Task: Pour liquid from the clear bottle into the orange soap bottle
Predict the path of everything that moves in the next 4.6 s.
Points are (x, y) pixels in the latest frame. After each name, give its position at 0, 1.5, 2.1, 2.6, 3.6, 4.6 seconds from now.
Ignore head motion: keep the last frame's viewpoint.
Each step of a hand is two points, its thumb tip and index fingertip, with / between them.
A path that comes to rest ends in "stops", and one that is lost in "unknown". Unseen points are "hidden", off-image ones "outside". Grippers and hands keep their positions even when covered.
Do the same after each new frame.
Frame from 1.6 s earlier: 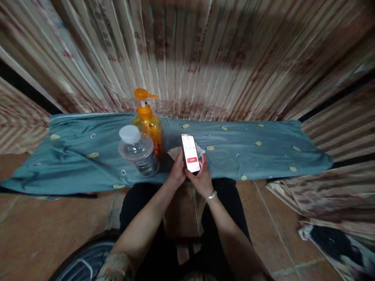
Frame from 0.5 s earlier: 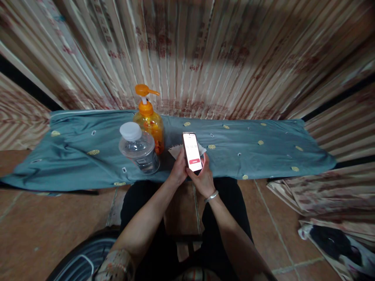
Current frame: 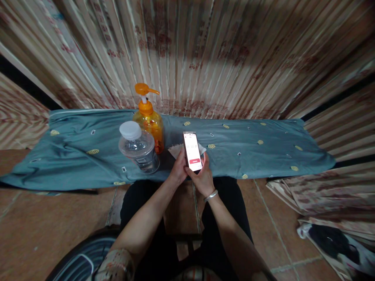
smartphone: (193, 151) (279, 148) (285, 145) (287, 149) stops
clear plastic bottle: (141, 151) (141, 151) (141, 151) (141, 151) (133, 154) hidden
left hand: (184, 148)/(195, 147) (185, 151)/(194, 151) (183, 152)/(193, 153) (189, 160)/(192, 160) (152, 157)/(115, 139) unknown
right hand: (186, 167)/(205, 152) (273, 158)/(295, 156) (280, 154)/(305, 157) unknown

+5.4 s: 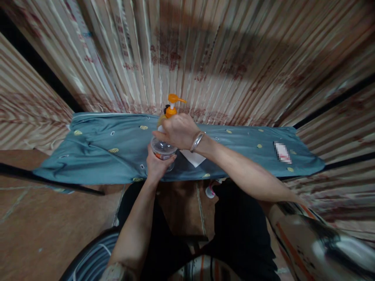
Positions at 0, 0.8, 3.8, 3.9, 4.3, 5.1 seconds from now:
white bottle cap: (162, 130) (162, 132) hidden hidden (224, 140) (239, 157)
right hand: (149, 132)/(165, 130) (161, 139)/(160, 130) (167, 135)/(160, 129) unknown

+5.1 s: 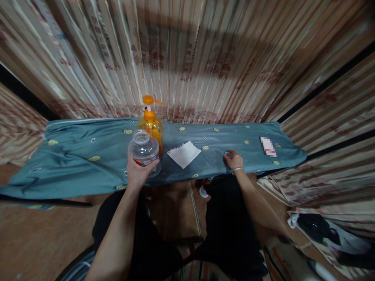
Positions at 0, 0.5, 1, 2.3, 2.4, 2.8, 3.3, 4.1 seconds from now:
orange soap bottle: (152, 131) (152, 131) (152, 131) (189, 157) (189, 156) (183, 149) stops
orange pump dispenser: (149, 107) (149, 107) (149, 107) (201, 122) (201, 119) (193, 118) (197, 120) (197, 121)
left hand: (158, 159)/(137, 147) (156, 166)/(123, 148) (167, 181)/(158, 166) (193, 171)/(185, 159) (193, 169)/(183, 156) (190, 160)/(179, 149) stops
right hand: (225, 156)/(228, 152) (192, 148)/(195, 138) (151, 140)/(157, 119) (194, 139)/(194, 131) (191, 134)/(191, 130) (183, 132)/(185, 128) (188, 135)/(190, 128) (188, 137)/(190, 126)

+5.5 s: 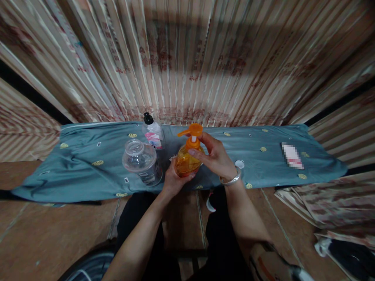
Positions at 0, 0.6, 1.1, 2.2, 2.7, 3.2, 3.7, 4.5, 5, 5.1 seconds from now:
orange soap bottle: (187, 161) (188, 161) (188, 160) (188, 161) (187, 161) (188, 160) (190, 159) (184, 163) (189, 170) (196, 167)
orange pump dispenser: (194, 137) (193, 138) (193, 138) (248, 92) hidden (262, 114) (223, 142) (226, 145) stops
left hand: (194, 175)/(183, 159) (194, 175)/(183, 158) (194, 175)/(184, 159) (194, 176)/(183, 157) (194, 176)/(183, 158) (193, 175)/(183, 159) (194, 174)/(183, 159) (192, 177)/(181, 161) (196, 187)/(179, 162) (195, 190)/(178, 164)
right hand: (187, 153)/(187, 139) (190, 154)/(187, 139) (188, 154)/(186, 138) (227, 114)/(227, 101) unknown

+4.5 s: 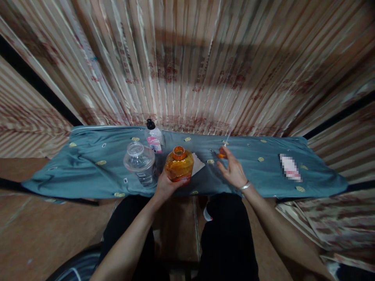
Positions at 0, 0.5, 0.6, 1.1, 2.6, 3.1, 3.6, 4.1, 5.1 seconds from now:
clear plastic bottle: (141, 165) (141, 165) (141, 165) (141, 165) (156, 169) (158, 166) (150, 167) (145, 162) (146, 165)
orange soap bottle: (179, 165) (183, 172) (189, 170) (191, 156) (179, 160) (179, 160) (179, 160) (187, 153) (183, 150)
left hand: (188, 180)/(179, 165) (190, 190)/(177, 165) (189, 193)/(175, 168) (148, 189)/(130, 179) (163, 187)/(150, 169) (133, 179)/(150, 173) (127, 179)/(142, 173) (120, 175)/(132, 169) (115, 180)/(126, 175)
right hand: (218, 163)/(221, 146) (182, 192)/(185, 172) (185, 186)/(191, 170) (184, 168)/(194, 159) (143, 184)/(160, 153) (135, 185)/(155, 150) (178, 172)/(203, 144) (182, 162)/(192, 149) (180, 160)/(192, 144)

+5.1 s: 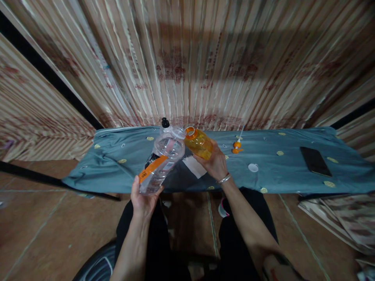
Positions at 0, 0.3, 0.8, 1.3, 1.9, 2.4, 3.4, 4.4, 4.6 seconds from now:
left hand: (138, 175)/(146, 170) (135, 176)/(144, 172) (137, 178)/(143, 171) (139, 181)/(140, 171) (141, 180)/(139, 168) (145, 172)/(144, 162) (143, 173)/(145, 166) (139, 176)/(140, 167) (140, 176)/(140, 167)
right hand: (195, 156)/(206, 139) (193, 157)/(205, 142) (192, 161)/(203, 146) stops

